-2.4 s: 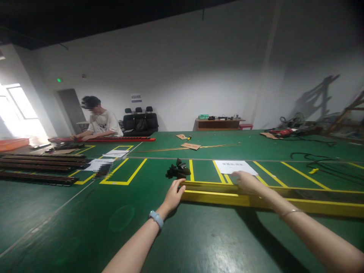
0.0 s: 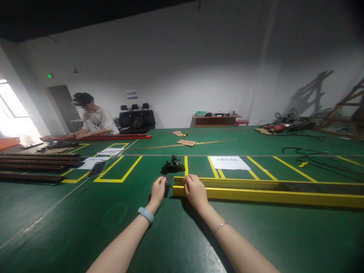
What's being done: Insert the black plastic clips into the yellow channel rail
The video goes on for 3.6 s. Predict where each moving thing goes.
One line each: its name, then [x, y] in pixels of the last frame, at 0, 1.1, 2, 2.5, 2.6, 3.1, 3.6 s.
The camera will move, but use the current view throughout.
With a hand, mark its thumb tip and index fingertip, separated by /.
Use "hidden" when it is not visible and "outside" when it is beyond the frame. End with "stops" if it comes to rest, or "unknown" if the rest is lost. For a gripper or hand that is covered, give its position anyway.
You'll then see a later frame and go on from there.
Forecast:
black plastic clip: [168, 181] [170, 183] [177, 182] hidden hidden hidden [204, 181]
left hand: [165, 177]/[168, 181] [167, 179]/[170, 182] [167, 178]/[172, 181] [173, 180]/[177, 186] [171, 179]/[175, 183] [178, 184]/[177, 175] [178, 184]/[177, 176]
right hand: [188, 183]/[185, 183] [188, 183]/[185, 183] [187, 183]/[184, 182] [176, 188]/[174, 182] [176, 188]/[177, 183] [188, 179]/[190, 186] [202, 182]/[203, 177]

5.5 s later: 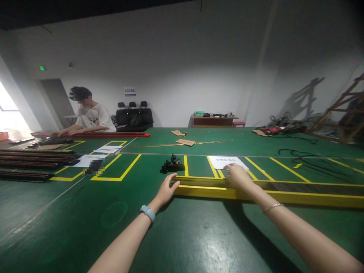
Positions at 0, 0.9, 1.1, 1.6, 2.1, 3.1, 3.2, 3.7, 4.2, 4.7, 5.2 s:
black plastic clip: hidden [175, 166] [178, 168] [166, 172] [165, 180] [170, 183] [170, 183] [170, 183] [171, 183] hidden hidden
left hand: [178, 182]/[179, 175] [170, 175]/[172, 174] [172, 176]/[172, 172] [167, 174]/[165, 167] [168, 177]/[168, 175] [171, 177]/[171, 178] [171, 177]/[171, 178] [171, 177]/[171, 179] [169, 176]/[172, 180] [175, 180]/[173, 175] [177, 182]/[177, 174]
right hand: [230, 174]/[224, 170] [178, 166]/[177, 164] [182, 169]/[182, 168] [184, 174]/[184, 172] [202, 171]/[201, 168] [199, 174]/[196, 174] [199, 175]/[195, 174] [198, 175]/[195, 175] [198, 175]/[195, 175] [184, 181]/[186, 181] [207, 180]/[203, 173]

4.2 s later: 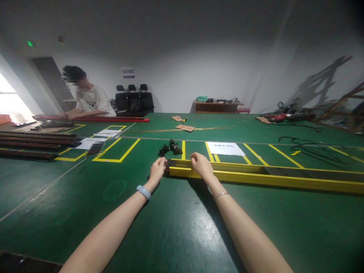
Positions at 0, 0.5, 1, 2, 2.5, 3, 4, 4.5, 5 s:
left hand: [165, 158]/[168, 162] [170, 162]/[170, 158] [172, 164]/[173, 157] [172, 164]/[173, 157] [172, 164]/[173, 157] [172, 164]/[173, 158] [167, 160]/[166, 154] [161, 156]/[161, 157] [161, 158]/[163, 157]
right hand: [194, 158]/[191, 158] [179, 163]/[181, 163] [202, 163]/[199, 157] unknown

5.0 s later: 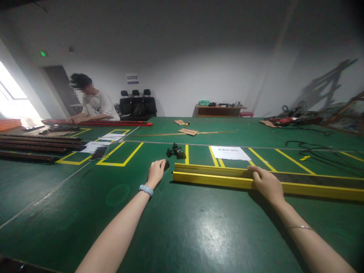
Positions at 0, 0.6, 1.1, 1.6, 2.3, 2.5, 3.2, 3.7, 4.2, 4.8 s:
black plastic clip: [166, 165] [164, 164] [168, 169] [171, 169] [179, 168] [184, 169] hidden hidden hidden hidden
left hand: [165, 162]/[166, 161] [166, 162]/[165, 161] [169, 165]/[170, 166] [172, 165]/[172, 167] [171, 163]/[176, 168] [176, 166]/[180, 171] [179, 169]/[181, 163] stops
right hand: [256, 173]/[249, 168] [255, 174]/[249, 169] [256, 175]/[248, 169] [256, 175]/[249, 169] [256, 175]/[249, 169] [256, 175]/[249, 169] [181, 173]/[180, 169] [219, 170]/[220, 173] [251, 172]/[250, 170] [251, 173]/[252, 170]

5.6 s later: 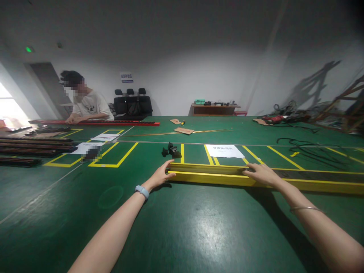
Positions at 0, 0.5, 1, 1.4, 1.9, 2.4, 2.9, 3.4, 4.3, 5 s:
black plastic clip: hidden hidden hidden hidden [176, 154] [174, 156] [172, 151] [167, 159] [163, 167] [164, 168]
left hand: [176, 173]/[175, 162] [176, 174]/[175, 164] [175, 174]/[174, 162] [175, 174]/[175, 162] [177, 174]/[175, 161] [166, 160]/[173, 164] [168, 161]/[170, 158] [171, 166]/[165, 154] [164, 163]/[165, 163] [165, 163]/[166, 163]
right hand: [243, 171]/[244, 168] [243, 171]/[243, 169] [247, 172]/[241, 168] [250, 173]/[238, 168] [194, 161]/[189, 158] [175, 161]/[174, 154] [174, 147]/[174, 148] [171, 156]/[170, 154] [188, 161]/[186, 162] [188, 161]/[186, 163]

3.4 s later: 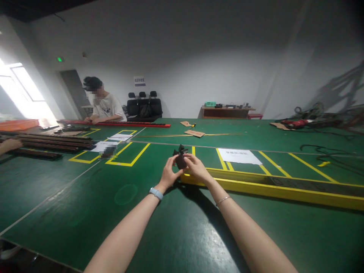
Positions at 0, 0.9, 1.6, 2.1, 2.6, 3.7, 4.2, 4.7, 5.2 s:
black plastic clip: [181, 162] [177, 170] [177, 171] [178, 170] [177, 170] [181, 170] [190, 171] hidden hidden
left hand: [184, 169]/[179, 156] [177, 165]/[177, 165] [177, 165]/[178, 165] [178, 165]/[179, 166] [177, 165]/[178, 165] [178, 167]/[180, 163] [180, 166]/[181, 168] [185, 172]/[185, 163] [189, 179]/[188, 165]
right hand: [185, 158]/[183, 157] [201, 164]/[198, 165] [201, 164]/[198, 166] [200, 164]/[198, 166] [200, 164]/[198, 166] [201, 164]/[198, 167] [198, 162]/[198, 166] [188, 169]/[191, 168] [214, 172]/[208, 169]

